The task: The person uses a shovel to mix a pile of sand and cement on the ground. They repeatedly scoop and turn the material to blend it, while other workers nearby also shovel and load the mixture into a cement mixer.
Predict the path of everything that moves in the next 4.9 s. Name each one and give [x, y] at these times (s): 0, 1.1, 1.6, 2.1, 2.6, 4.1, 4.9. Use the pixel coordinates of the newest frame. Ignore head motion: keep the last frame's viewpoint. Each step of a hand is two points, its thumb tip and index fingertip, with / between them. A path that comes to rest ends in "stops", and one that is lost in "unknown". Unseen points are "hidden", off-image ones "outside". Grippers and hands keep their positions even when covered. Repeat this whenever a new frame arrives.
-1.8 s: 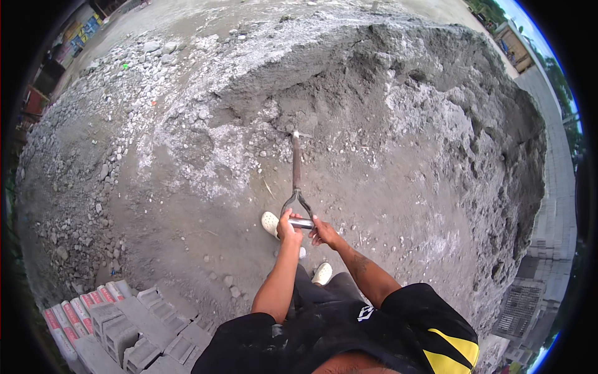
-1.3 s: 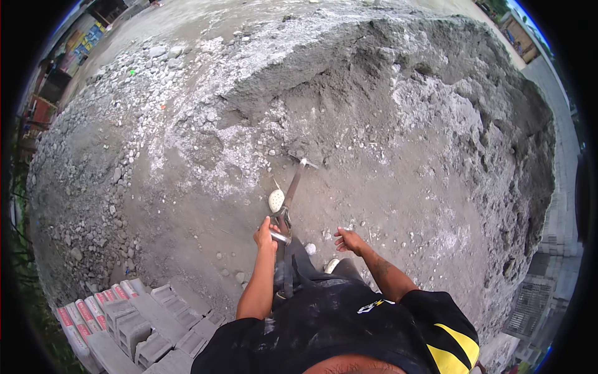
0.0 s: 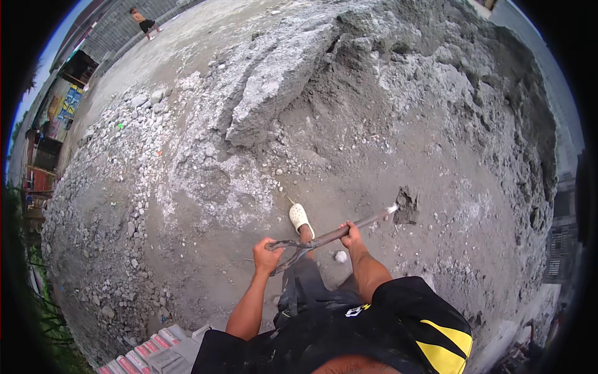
metal shovel with D-handle: [344, 231] [387, 286] [307, 278] [300, 242] [306, 237] [310, 253] [376, 262]
left hand: [281, 249]/[277, 246] [305, 329]/[303, 328] [291, 369]/[286, 370] [292, 314]/[289, 316] [255, 307]/[251, 309] [277, 326]/[274, 327] [316, 286]/[311, 285]
right hand: [347, 221]/[346, 223] [394, 264]/[393, 270] [301, 289]/[303, 290] [297, 243]/[299, 244] [302, 234]/[303, 235] [302, 257]/[303, 259] [395, 249]/[395, 253]

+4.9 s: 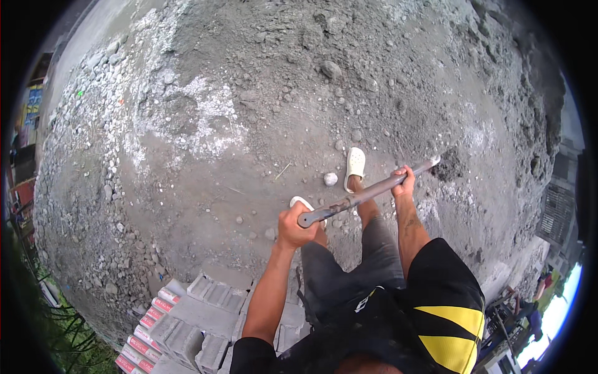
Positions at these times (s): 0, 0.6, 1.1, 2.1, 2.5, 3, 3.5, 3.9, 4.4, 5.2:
metal shovel with D-handle: [388, 184] [350, 194] [315, 137] [441, 237] [337, 203] [337, 143] [391, 130] [445, 233] [296, 206] [460, 155]
left hand: [314, 220]/[307, 219] [282, 273]/[278, 274] [275, 217]/[271, 219] [368, 242]/[363, 236] [270, 285]/[266, 287] [293, 203]/[288, 205] [333, 169]/[326, 169] [364, 228]/[359, 224] [235, 285]/[231, 287] [432, 164]/[431, 158]
right hand: [405, 168]/[406, 173] [352, 183]/[352, 186] [308, 138]/[310, 140] [465, 225]/[463, 229] [334, 198]/[334, 201] [336, 135]/[335, 138] [395, 121]/[394, 123] [464, 224]/[460, 229] [290, 207]/[292, 208] [462, 154]/[461, 156]

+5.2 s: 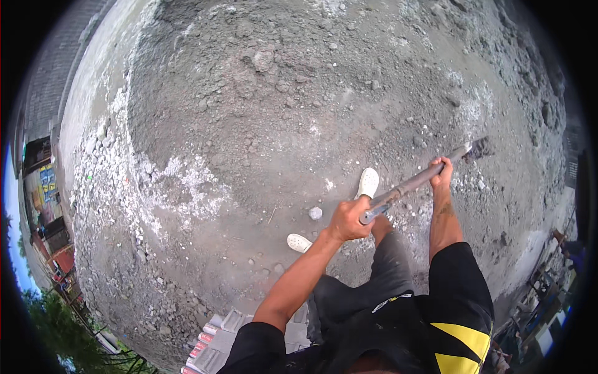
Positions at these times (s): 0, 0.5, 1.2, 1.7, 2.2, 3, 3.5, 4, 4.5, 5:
metal shovel with D-handle: [428, 174] [384, 273] [251, 242] [238, 155] [245, 161] [342, 224] [421, 324] [264, 225] [244, 274] [206, 163]
left hand: [371, 216]/[364, 213] [286, 298]/[280, 291] [272, 339]/[270, 342] [234, 252]/[232, 256] [236, 258]/[232, 262] [210, 245]/[207, 236] outside/[415, 373] [207, 310]/[201, 303] outside [200, 244]/[198, 248]
right hand: [443, 157]/[443, 160] [407, 233]/[408, 241] [252, 241]/[256, 242] [239, 157]/[241, 158] [248, 156]/[249, 158] [340, 202]/[338, 200] [431, 278]/[426, 276] [280, 185]/[282, 188] [243, 287]/[245, 287] [210, 157]/[212, 158]

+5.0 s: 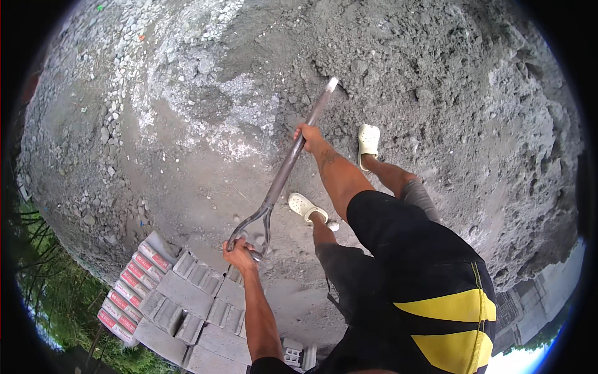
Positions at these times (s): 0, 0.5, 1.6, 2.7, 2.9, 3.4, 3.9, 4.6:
metal shovel with D-handle: [301, 142] [336, 185] [362, 355] [274, 251] [267, 265] [284, 193] [293, 236] [363, 343]
left hand: [244, 239]/[238, 242] [274, 274]/[268, 277] outside [262, 326]/[258, 328] [255, 339]/[253, 341] [257, 267]/[254, 268] [236, 294]/[233, 295] [343, 359]/[347, 360]
right hand: [299, 125]/[299, 127] [331, 167]/[330, 168] [369, 329]/[367, 328] [271, 250]/[274, 250] [261, 269]/[265, 267] [282, 177]/[283, 178] [297, 210]/[296, 210] [374, 324]/[372, 325]

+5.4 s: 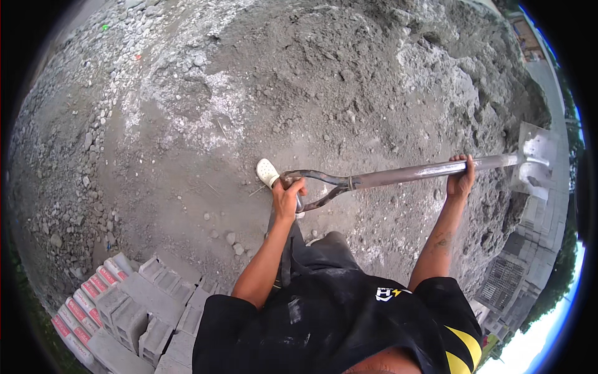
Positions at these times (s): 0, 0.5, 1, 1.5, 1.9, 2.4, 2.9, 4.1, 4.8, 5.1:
metal shovel with D-handle: [437, 169] [240, 207] [286, 148] [305, 145] [355, 216] [396, 353] [467, 226] [312, 144] [316, 172] [358, 241]
left hand: [302, 184]/[300, 182] [199, 299]/[198, 301] [246, 217]/[243, 219] [201, 209]/[196, 207] [256, 187]/[251, 180] [393, 353]/[402, 354] [355, 204]/[354, 199] [273, 200]/[271, 201] [212, 204]/[208, 202] [312, 226]/[311, 218]
right hand: [468, 160]/[465, 159] [235, 206]/[237, 209] [285, 139]/[285, 141] [304, 137]/[302, 139] [352, 201]/[350, 199] [393, 341]/[391, 339] [490, 223]/[484, 222] [310, 138]/[311, 139] [315, 162]/[315, 163] [362, 232]/[362, 233]

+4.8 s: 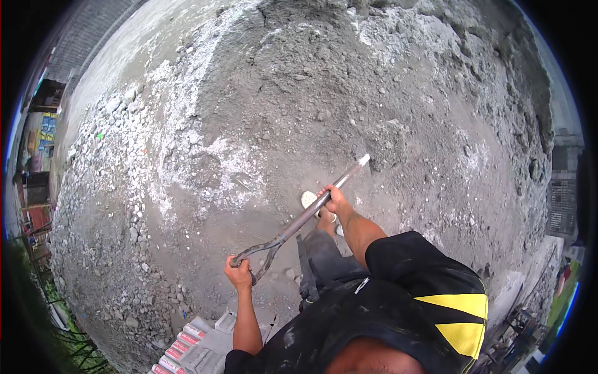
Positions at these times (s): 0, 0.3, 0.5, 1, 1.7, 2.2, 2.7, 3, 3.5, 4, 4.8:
metal shovel with D-handle: [324, 198] [390, 243] [439, 296] [494, 316] [308, 232] [330, 148] [338, 166] [351, 206] [432, 289] [487, 251] [326, 202]
left hand: [244, 261]/[241, 261] [331, 251]/[326, 245] [428, 297]/[430, 293] [431, 273]/[430, 266] [273, 316]/[270, 316] [310, 201]/[306, 205] [291, 232]/[287, 233] [276, 265]/[271, 265] [413, 294]/[415, 288] [394, 244]/[391, 238] [294, 279]/[291, 279]
right hand: [324, 187]/[324, 188] [397, 230]/[397, 231] [445, 290]/[444, 289] [511, 324]/[510, 319] [303, 232]/[304, 233] [331, 142]/[331, 144] [337, 158]/[336, 161] [350, 196]/[349, 198] [435, 279]/[433, 280] [506, 241]/[503, 243] [321, 206]/[322, 208]

